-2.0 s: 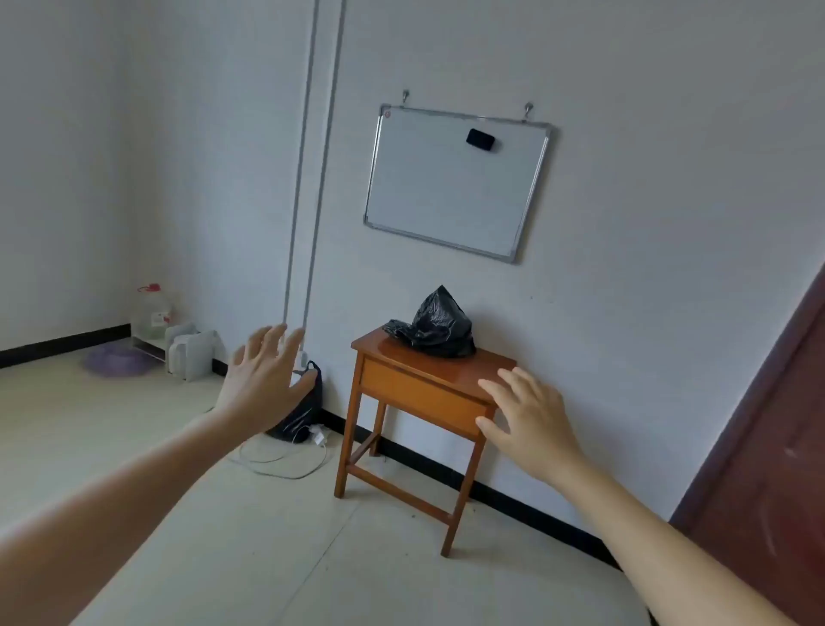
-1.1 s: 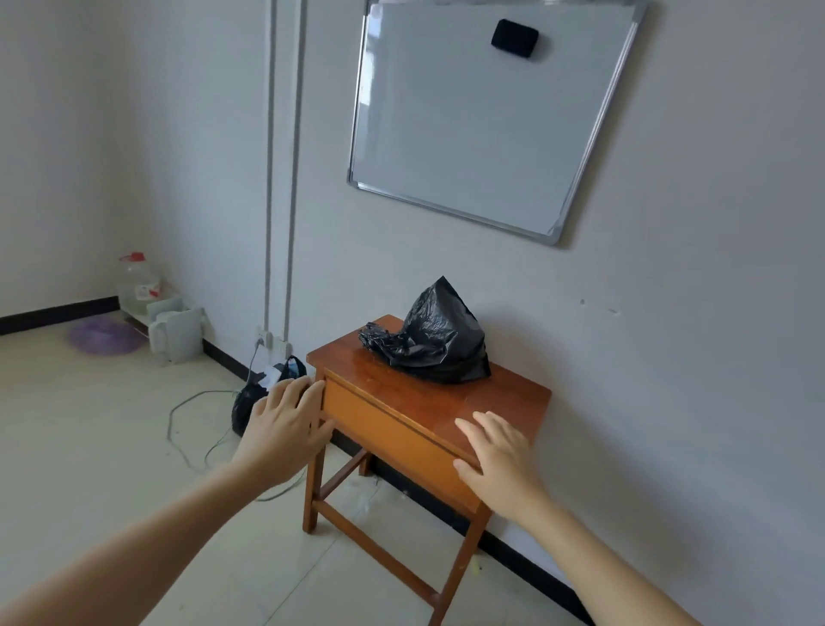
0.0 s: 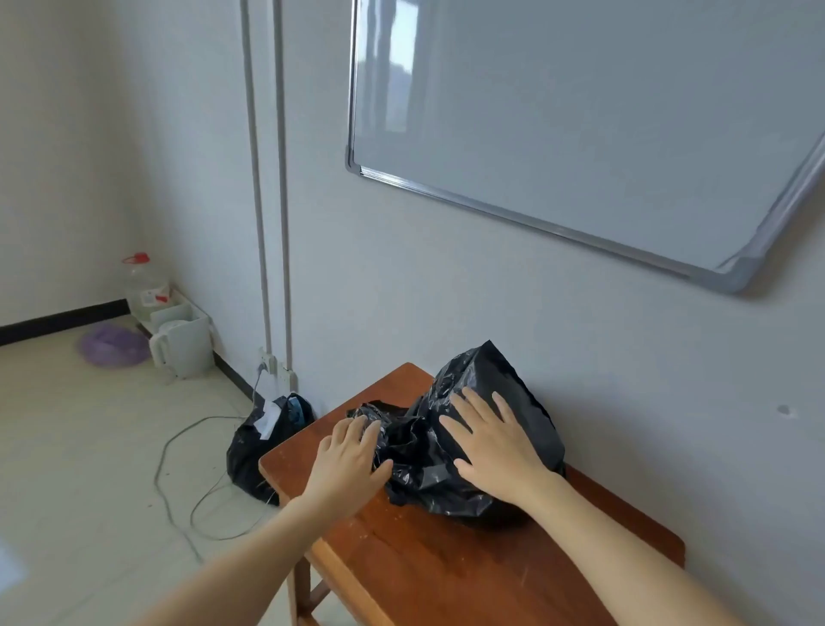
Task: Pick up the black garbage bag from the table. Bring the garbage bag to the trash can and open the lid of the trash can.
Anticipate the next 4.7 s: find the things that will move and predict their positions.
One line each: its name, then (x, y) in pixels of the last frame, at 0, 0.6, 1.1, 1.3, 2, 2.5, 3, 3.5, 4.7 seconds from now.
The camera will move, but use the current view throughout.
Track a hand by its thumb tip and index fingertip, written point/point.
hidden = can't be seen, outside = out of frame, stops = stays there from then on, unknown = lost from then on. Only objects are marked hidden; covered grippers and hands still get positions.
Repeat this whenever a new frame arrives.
black garbage bag: (458, 439) (467, 438) (421, 434) (330, 447) outside outside outside outside outside
left hand: (392, 454)/(380, 413) (431, 509)/(424, 435) (343, 453)/(347, 443) (225, 487)/(231, 477) outside outside outside outside outside
right hand: (450, 448)/(438, 400) (512, 476)/(488, 415) (485, 436)/(469, 429) (390, 437)/(379, 428) outside outside outside outside outside

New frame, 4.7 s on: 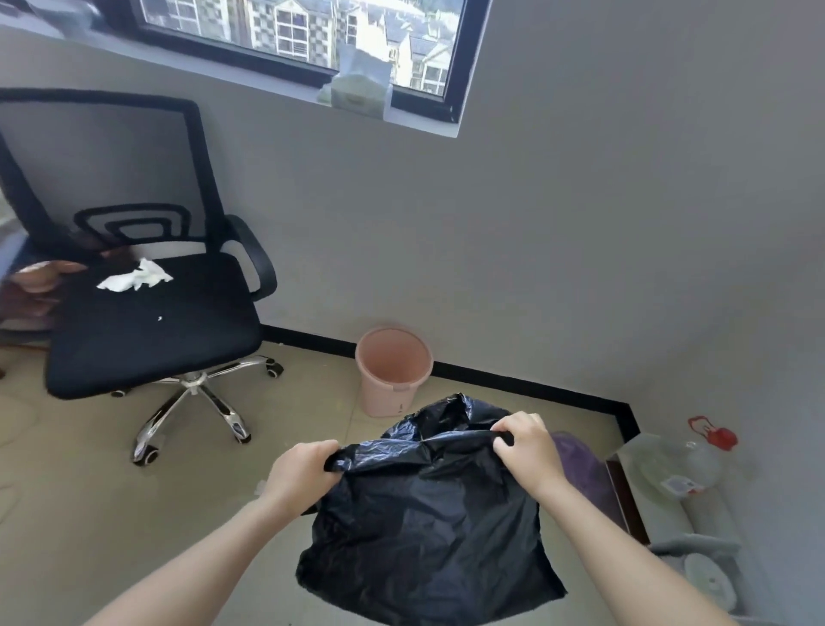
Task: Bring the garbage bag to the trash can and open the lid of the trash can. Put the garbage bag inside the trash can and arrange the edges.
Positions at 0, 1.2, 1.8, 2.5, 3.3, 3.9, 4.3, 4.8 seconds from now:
black garbage bag: (428, 516) (409, 415) (400, 428) (401, 409) stops
pink trash can ring lid: (393, 356) (393, 356) (393, 356) (393, 356) (410, 365) (412, 308) stops
left hand: (339, 460)/(339, 456) (361, 421)/(363, 421) (370, 425)/(367, 408) (382, 397)/(379, 375) (389, 411)/(387, 388) (389, 409)/(388, 387) (390, 407)/(389, 387) (385, 452)/(385, 437)
right hand: (500, 435)/(492, 430) (434, 408)/(431, 408) (424, 411)/(421, 405) (402, 387)/(399, 374) (415, 386)/(412, 379) (431, 303)/(431, 295) (426, 351)/(424, 343) (404, 450)/(412, 429)

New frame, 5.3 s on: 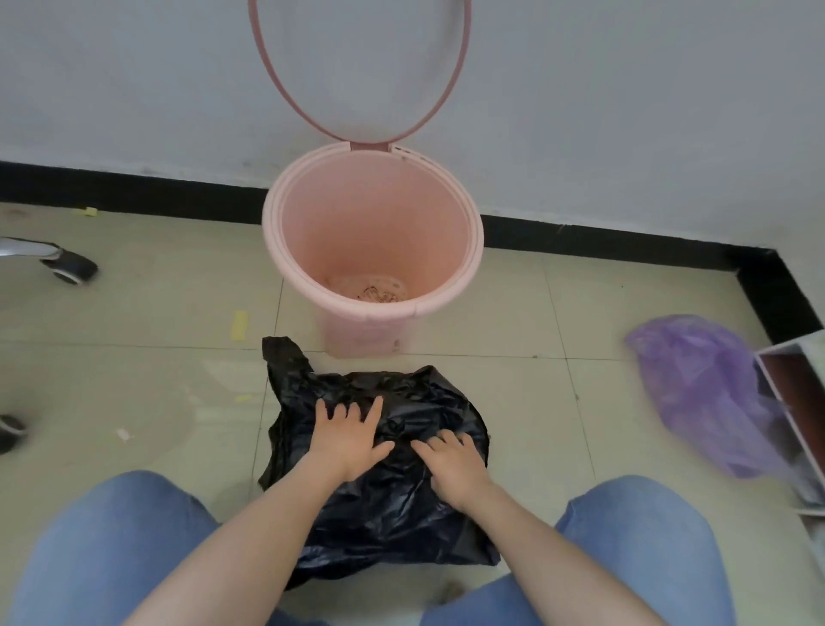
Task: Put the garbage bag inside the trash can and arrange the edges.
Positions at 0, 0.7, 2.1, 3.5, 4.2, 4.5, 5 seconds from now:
black garbage bag: (383, 467) (359, 451) (612, 352) (323, 152) (293, 86) (307, 123) outside
left hand: (393, 436)/(379, 390) (364, 442)/(342, 437) (529, 336)/(535, 288) (373, 241)/(366, 238) (355, 221)/(348, 238) (373, 213)/(361, 187) (351, 296)/(358, 263)
right hand: (434, 466)/(412, 429) (440, 500)/(440, 470) (615, 328)/(619, 304) (413, 237)/(406, 229) (446, 185)/(450, 167) (395, 269)/(395, 258) (437, 297)/(428, 244)

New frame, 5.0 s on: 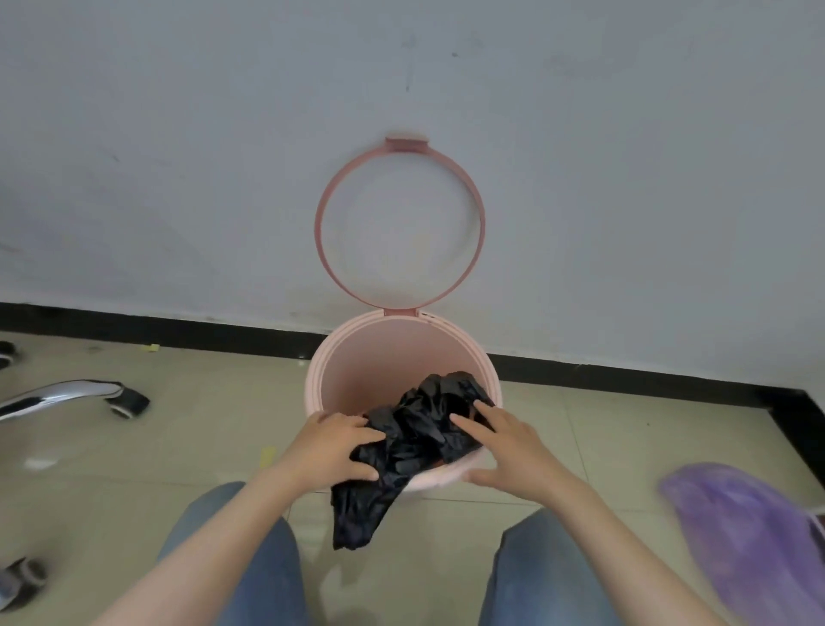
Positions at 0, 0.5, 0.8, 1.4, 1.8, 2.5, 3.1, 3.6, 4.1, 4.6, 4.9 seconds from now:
black garbage bag: (412, 436) (415, 400) (409, 410) (394, 408) (393, 405) (394, 409) (382, 392) (384, 390) (399, 403) (413, 442) (409, 436)
left hand: (377, 467)/(385, 428) (365, 341)/(339, 305) (405, 478)/(393, 417) (355, 473)/(344, 442) (328, 519)/(346, 491) (301, 435)/(317, 436) (256, 432)/(279, 424) (253, 434)/(295, 406) (255, 512)/(313, 468) (393, 452)/(380, 447) (393, 466)/(392, 430)
right hand: (458, 470)/(449, 413) (523, 344)/(524, 371) (505, 353)/(497, 359) (474, 444)/(452, 417) (458, 437)/(451, 436) (491, 427)/(478, 398) (489, 366)/(487, 364) (494, 419)/(472, 386) (479, 444)/(480, 441) (492, 480)/(482, 468) (488, 452)/(470, 429)

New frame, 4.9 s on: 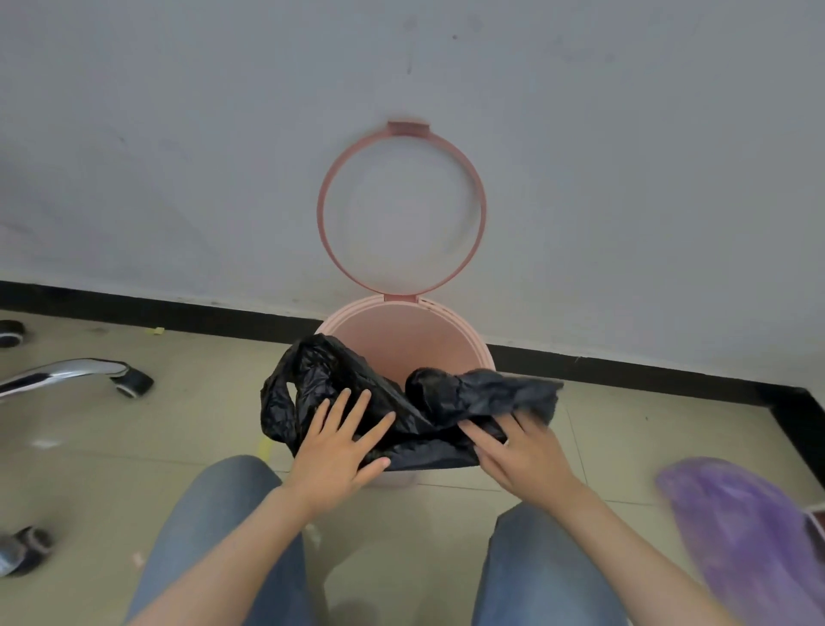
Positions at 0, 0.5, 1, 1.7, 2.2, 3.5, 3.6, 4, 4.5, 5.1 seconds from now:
black garbage bag: (404, 416) (402, 397) (406, 394) (402, 399) (399, 438) (400, 425) (402, 426) (395, 426) (397, 423) (387, 416)
left hand: (387, 444)/(388, 411) (381, 443)/(378, 411) (378, 459)/(378, 411) (351, 394)/(338, 355) (333, 397)/(307, 360) (344, 392)/(323, 363) (346, 400)/(315, 352) (324, 379)/(325, 368) (330, 423)/(307, 390) (303, 376)/(264, 359)
right hand: (481, 431)/(464, 410) (475, 374)/(479, 353) (461, 406)/(485, 369) (472, 409)/(474, 361) (463, 400)/(461, 397) (431, 369)/(420, 327) (425, 365)/(418, 321) (411, 357)/(413, 321) (455, 406)/(475, 361) (476, 368)/(486, 379)

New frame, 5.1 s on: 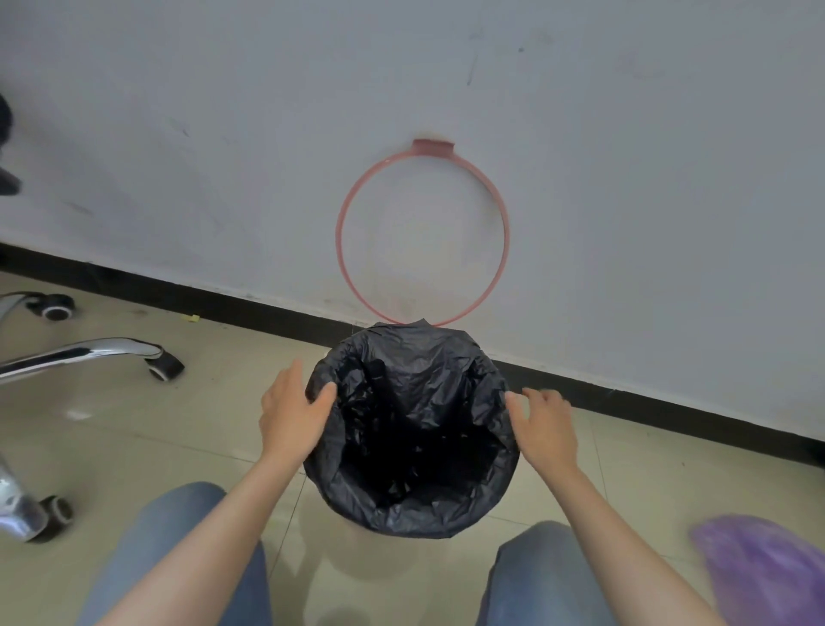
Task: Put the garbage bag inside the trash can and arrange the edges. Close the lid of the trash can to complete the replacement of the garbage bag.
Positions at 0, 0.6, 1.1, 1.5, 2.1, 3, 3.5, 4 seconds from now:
black garbage bag: (412, 430) (412, 429) (415, 428) (411, 422) (407, 411) stops
pink trash can ring lid: (423, 238) (423, 238) (423, 238) (423, 238) (423, 238) (410, 229) (411, 401) (410, 402)
left hand: (331, 379)/(294, 358) (337, 423)/(314, 363) (343, 419)/(316, 364) (349, 419)/(342, 382) (347, 418)/(333, 369) (354, 412)/(333, 369) (312, 373)/(333, 354) (346, 409)/(330, 366)
right hand: (509, 391)/(517, 403) (437, 403)/(415, 384) (465, 442)/(458, 409) (430, 515)/(432, 501) (461, 256)/(469, 243) (511, 211)/(504, 222) (448, 495)/(452, 445) (436, 522)/(446, 482)

